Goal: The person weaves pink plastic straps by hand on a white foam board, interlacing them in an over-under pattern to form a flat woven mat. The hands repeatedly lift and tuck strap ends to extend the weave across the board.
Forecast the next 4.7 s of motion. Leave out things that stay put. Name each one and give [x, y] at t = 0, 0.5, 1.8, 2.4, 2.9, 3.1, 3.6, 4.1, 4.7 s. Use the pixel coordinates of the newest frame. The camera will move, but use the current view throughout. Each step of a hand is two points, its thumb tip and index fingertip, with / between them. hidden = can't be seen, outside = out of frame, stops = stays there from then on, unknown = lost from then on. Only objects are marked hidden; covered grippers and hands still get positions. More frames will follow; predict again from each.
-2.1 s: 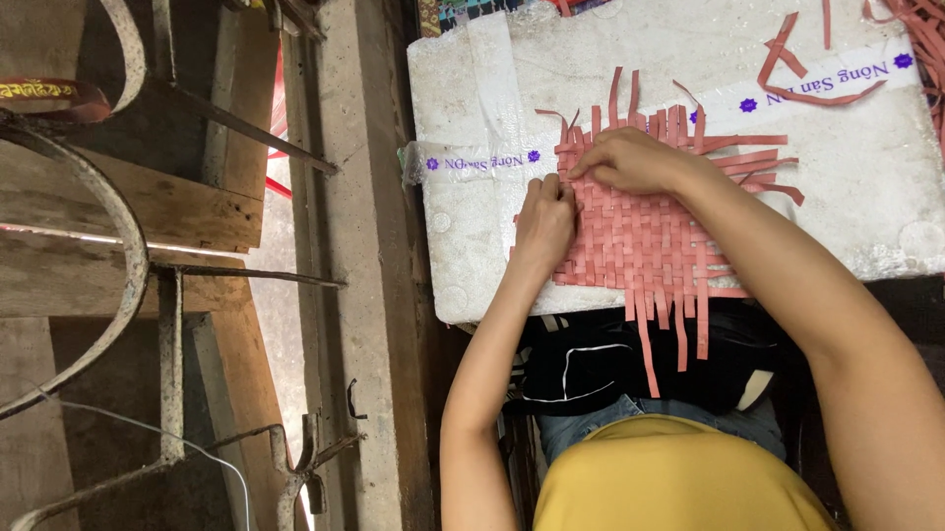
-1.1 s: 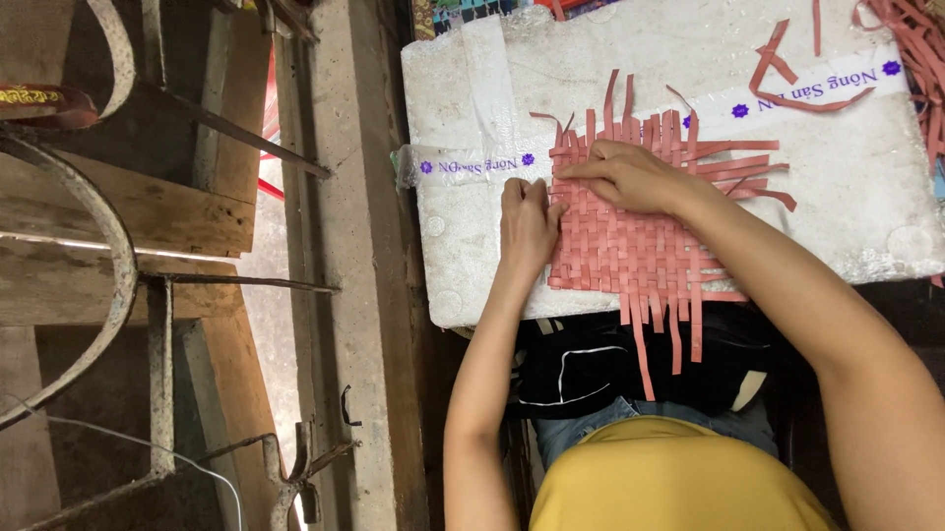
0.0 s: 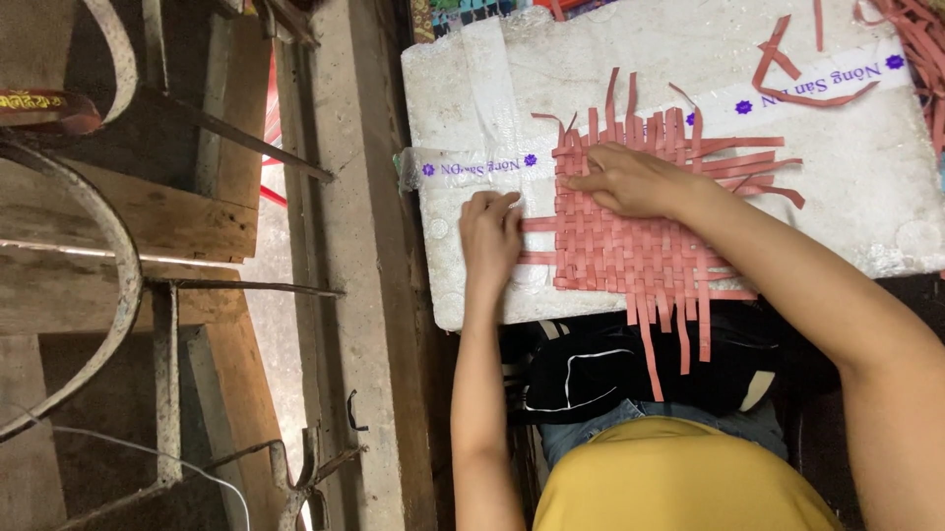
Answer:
pink plastic strap: [539, 224] [533, 229] [554, 222] [530, 223] [511, 224] [515, 225] [526, 226] [527, 221] [520, 218]
left hand: [519, 211]/[518, 196] [520, 233]/[513, 234] [546, 235]/[542, 221] [550, 229]/[550, 226] [564, 218]/[569, 210] [556, 219]/[556, 203] [566, 250]/[545, 225] [571, 249]/[558, 231] [571, 245]/[575, 228]
right hand: [594, 194]/[565, 189] [577, 212]/[566, 197] [577, 204]/[568, 195] [584, 233]/[563, 190] [588, 237]/[578, 202] [583, 235]/[568, 194] [584, 224]/[560, 190] [586, 219]/[561, 186] [585, 228]/[563, 183]

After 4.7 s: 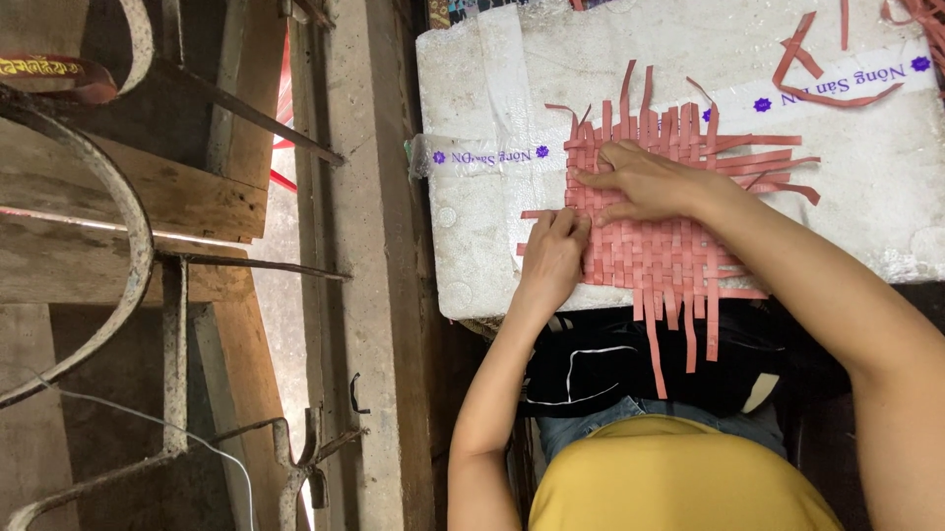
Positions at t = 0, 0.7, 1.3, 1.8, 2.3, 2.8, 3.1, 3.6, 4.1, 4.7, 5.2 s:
pink plastic strap: [533, 214] [527, 215] [525, 218] [524, 214] [523, 216] [548, 217] [553, 214] [553, 212] [553, 210] [565, 207] [568, 209]
left hand: [583, 243]/[588, 226] [598, 223]/[598, 219] [582, 231]/[595, 213] [594, 221]/[600, 209] [577, 228]/[593, 211] [534, 225]/[525, 213] [550, 217]/[540, 209] [565, 220]/[553, 193] [548, 214]/[556, 202] [570, 203]/[571, 207] [573, 208]/[566, 209]
right hand: [599, 227]/[578, 181] [626, 214]/[582, 178] [624, 218]/[594, 196] [624, 217]/[595, 192] [622, 222]/[585, 189] [600, 221]/[579, 183] [601, 224]/[580, 182] [593, 225]/[579, 183] stops

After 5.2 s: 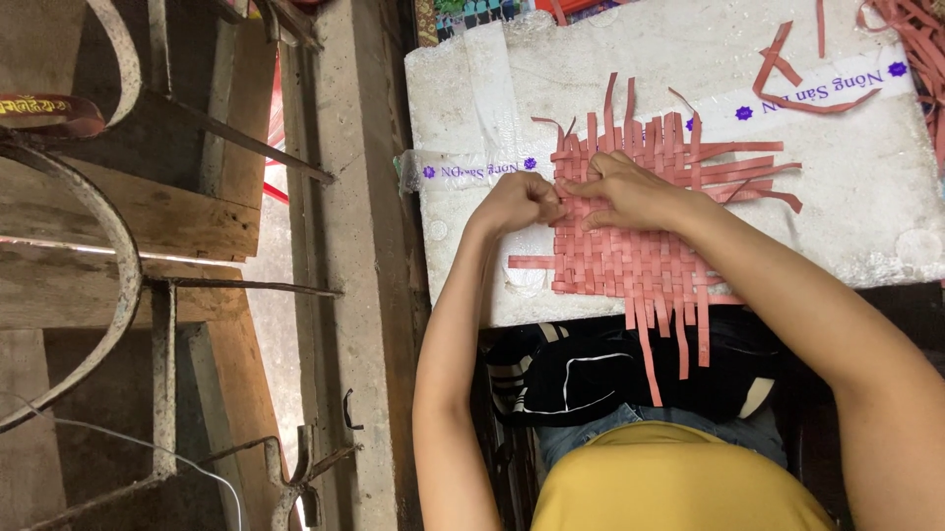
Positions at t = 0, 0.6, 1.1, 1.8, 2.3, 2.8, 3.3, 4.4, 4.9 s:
left hand: [564, 214]/[558, 215] [557, 227]/[556, 209] [561, 219]/[566, 199] [555, 224]/[553, 212] [556, 222]/[556, 214] [558, 220]/[559, 216] [554, 222]/[555, 215] [554, 218]/[556, 214] [563, 234]/[549, 235]

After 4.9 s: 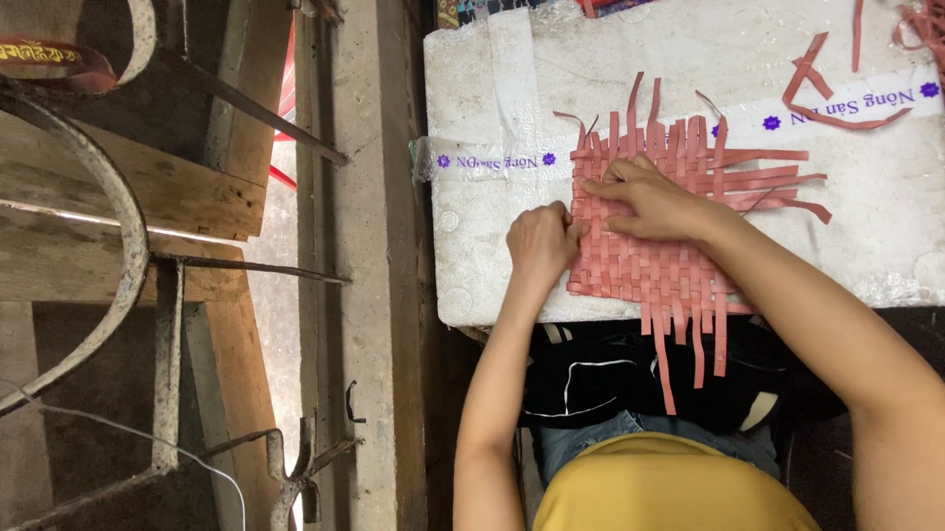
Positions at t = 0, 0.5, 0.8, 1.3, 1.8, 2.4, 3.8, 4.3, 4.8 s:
left hand: [581, 231]/[567, 232] [579, 235]/[571, 238] [577, 234]/[570, 228] [598, 232]/[589, 217] [598, 228]/[604, 219] [637, 323]/[635, 299] [616, 221]/[617, 224] [614, 215]/[621, 219] [615, 215]/[627, 204]
right hand: [610, 231]/[587, 190] [609, 227]/[586, 189] [606, 224]/[582, 188] [616, 219]/[591, 185] [621, 210]/[597, 183] [625, 203]/[602, 182] [628, 201]/[613, 176] [636, 208]/[613, 177] [640, 206]/[615, 177]

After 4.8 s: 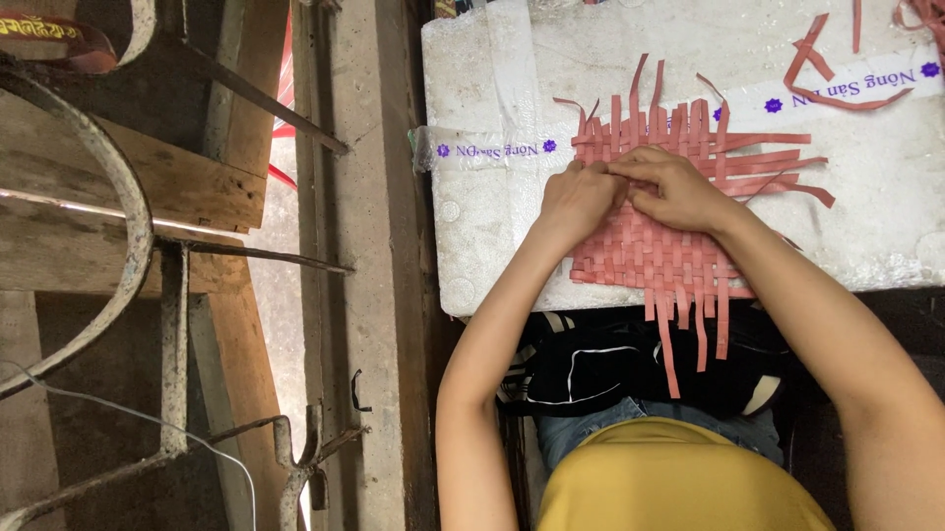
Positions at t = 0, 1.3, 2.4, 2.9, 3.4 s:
left hand: [607, 207]/[618, 196] [551, 244]/[542, 229] [563, 232]/[571, 222] [552, 232]/[563, 221] [576, 241]/[573, 236]
right hand: [631, 198]/[606, 169] [586, 219]/[580, 172] [579, 240]/[571, 173] stops

